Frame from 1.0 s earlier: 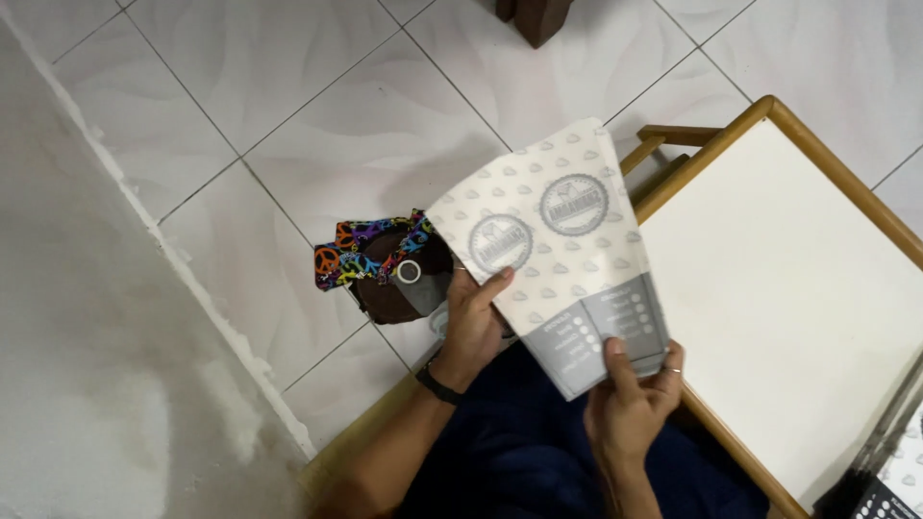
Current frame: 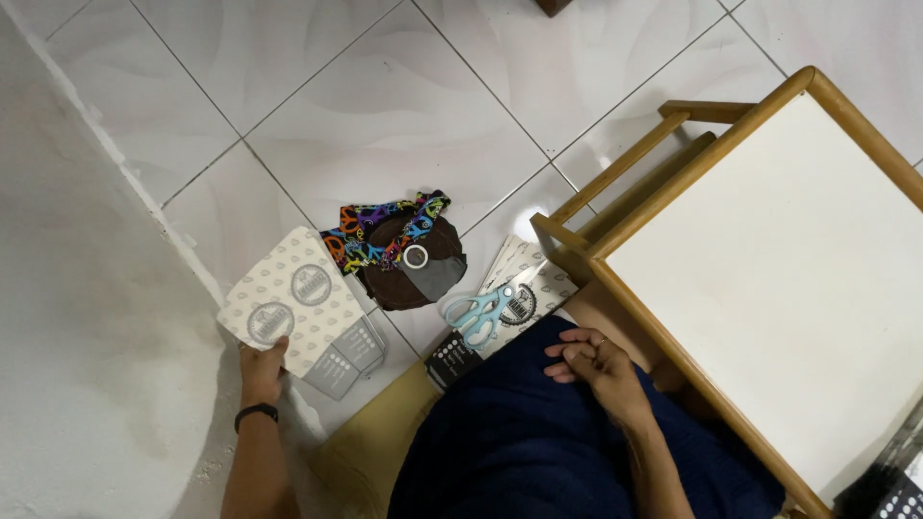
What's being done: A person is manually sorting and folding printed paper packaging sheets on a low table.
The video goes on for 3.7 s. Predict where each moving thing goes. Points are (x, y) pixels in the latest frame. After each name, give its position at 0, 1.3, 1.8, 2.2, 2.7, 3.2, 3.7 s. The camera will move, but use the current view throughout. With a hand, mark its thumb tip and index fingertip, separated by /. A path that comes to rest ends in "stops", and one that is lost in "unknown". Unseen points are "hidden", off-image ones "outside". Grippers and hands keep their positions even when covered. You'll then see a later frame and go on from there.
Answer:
brown fabric bundle with colorful strap: (404, 255) (412, 266) (425, 247) (427, 267) (429, 291) (432, 315) (432, 315)
light blue scissors: (480, 311) (480, 311) (480, 311) (480, 311) (473, 296) (469, 291) (454, 291)
left hand: (286, 337)/(265, 331) (442, 276)/(414, 217) (414, 251)/(391, 228) unknown
right hand: (569, 351)/(561, 338) (572, 351)/(565, 336) (561, 311)/(553, 302) (557, 270)/(557, 281) (539, 282)/(537, 282) (528, 292)/(530, 280) (527, 288)/(526, 260)

